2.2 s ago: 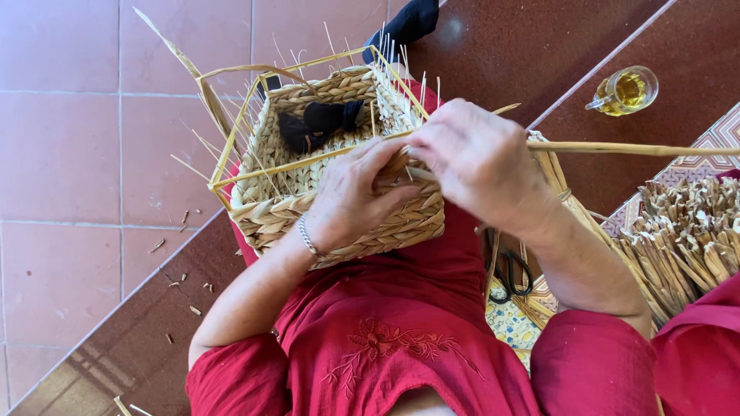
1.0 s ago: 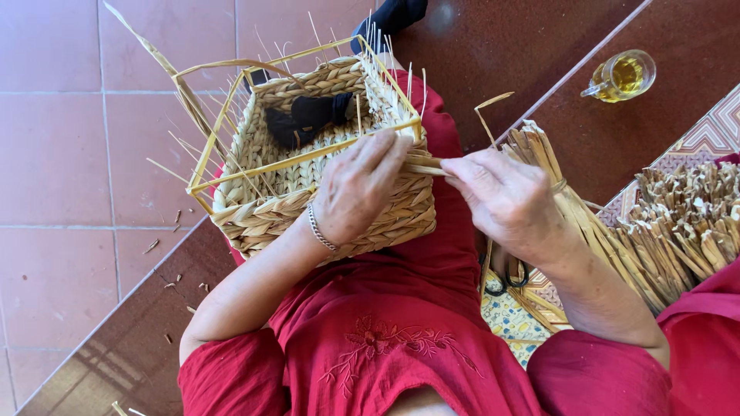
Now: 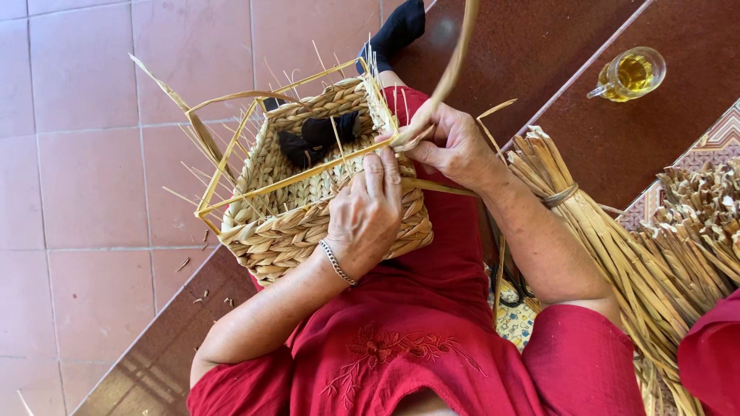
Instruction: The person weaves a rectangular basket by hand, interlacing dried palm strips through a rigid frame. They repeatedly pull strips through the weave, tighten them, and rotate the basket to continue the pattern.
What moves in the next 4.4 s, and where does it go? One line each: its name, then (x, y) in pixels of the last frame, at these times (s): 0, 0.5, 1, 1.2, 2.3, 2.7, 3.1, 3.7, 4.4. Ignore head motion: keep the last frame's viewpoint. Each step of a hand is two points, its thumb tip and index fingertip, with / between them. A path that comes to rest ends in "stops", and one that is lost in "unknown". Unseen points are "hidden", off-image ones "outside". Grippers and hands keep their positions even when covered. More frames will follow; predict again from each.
rectangular woven basket: (324, 179) (323, 180) (325, 179) (319, 178) (279, 158) (270, 153) (287, 152) (332, 169) (331, 172)
long dried palm strip: (445, 81) (308, 171) (349, 159) (379, 128) (439, 134) (469, 136) (469, 136) (469, 136) hidden
thick dried palm strip: hidden hidden hidden hidden (647, 288) (647, 288) (585, 276) (515, 169) (489, 165)
left hand: (379, 186)/(381, 147) (386, 197)/(386, 163) (235, 195)/(194, 173) (224, 174)/(195, 151) (152, 190)/(130, 164) (121, 186)/(80, 168) (152, 181)/(102, 163) (376, 198)/(378, 178) (379, 192)/(375, 169)
right hand: (407, 146)/(412, 136) (412, 135)/(426, 133) (419, 139)/(416, 125) (440, 107)/(431, 121) (456, 130)/(457, 107) (515, 211)/(515, 206) (517, 271)/(515, 266) (444, 177)/(449, 171) (406, 186)/(399, 173)

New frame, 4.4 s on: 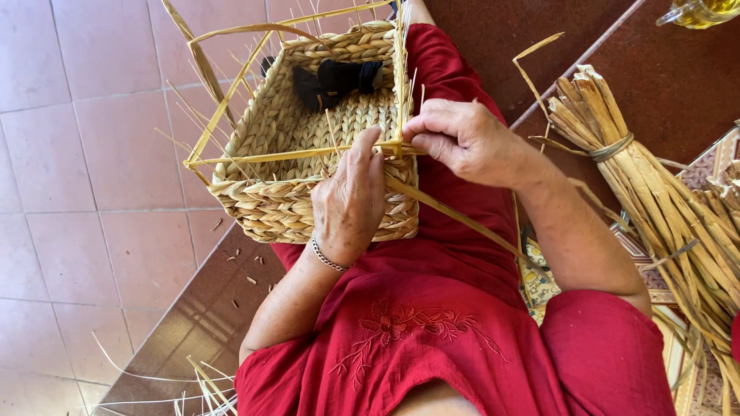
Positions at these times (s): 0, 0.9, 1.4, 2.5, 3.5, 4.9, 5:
rectangular woven basket: (321, 139) (326, 134) (331, 127) (356, 110) (350, 127) (367, 116) (363, 118)
flat dried palm strip: (457, 216) (555, 145) (425, 133) (310, 44) (277, 155) (357, 132) hidden
thick dried palm strip: (486, 156) (470, 128) (489, 164) (323, 193) (159, 305) (170, 266) (190, 256)
left hand: (380, 158)/(372, 133) (388, 154)/(388, 126) (417, 140)/(412, 119) (201, 160)/(189, 167) (264, 172)/(260, 152) (292, 149)/(288, 132) (285, 165)/(284, 140)
right hand: (411, 148)/(403, 134) (445, 155)/(457, 144) (441, 122)/(447, 124) (504, 23)/outside (279, 153)/(276, 135) (324, 188)/(329, 170) (324, 167)/(328, 153)

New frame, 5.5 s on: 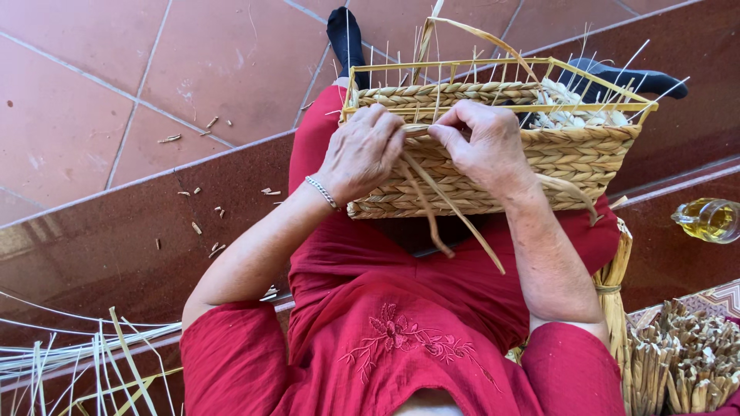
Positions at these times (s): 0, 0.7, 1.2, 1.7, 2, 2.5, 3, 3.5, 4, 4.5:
thick dried palm strip: (509, 168) (508, 195) (522, 181) (530, 198) (522, 196) (530, 178) (604, 154) (550, 213) (563, 203) hidden
left hand: (404, 140)/(398, 127) (396, 118)/(403, 100) (402, 167)/(420, 133) (403, 153)/(404, 145) (406, 130)/(407, 120) (415, 127)/(430, 107) (433, 145)/(440, 115) (429, 125)/(431, 83) (429, 151)/(457, 123) (439, 146)/(449, 131)
right hand: (431, 129)/(438, 125) (418, 164)/(439, 154) (444, 142)/(449, 137) (428, 137)/(452, 127) (442, 142)/(460, 140) (470, 169)/(488, 163) (475, 125)/(494, 120) (458, 159)/(478, 150) (473, 155)/(483, 145) (466, 125)/(487, 125)

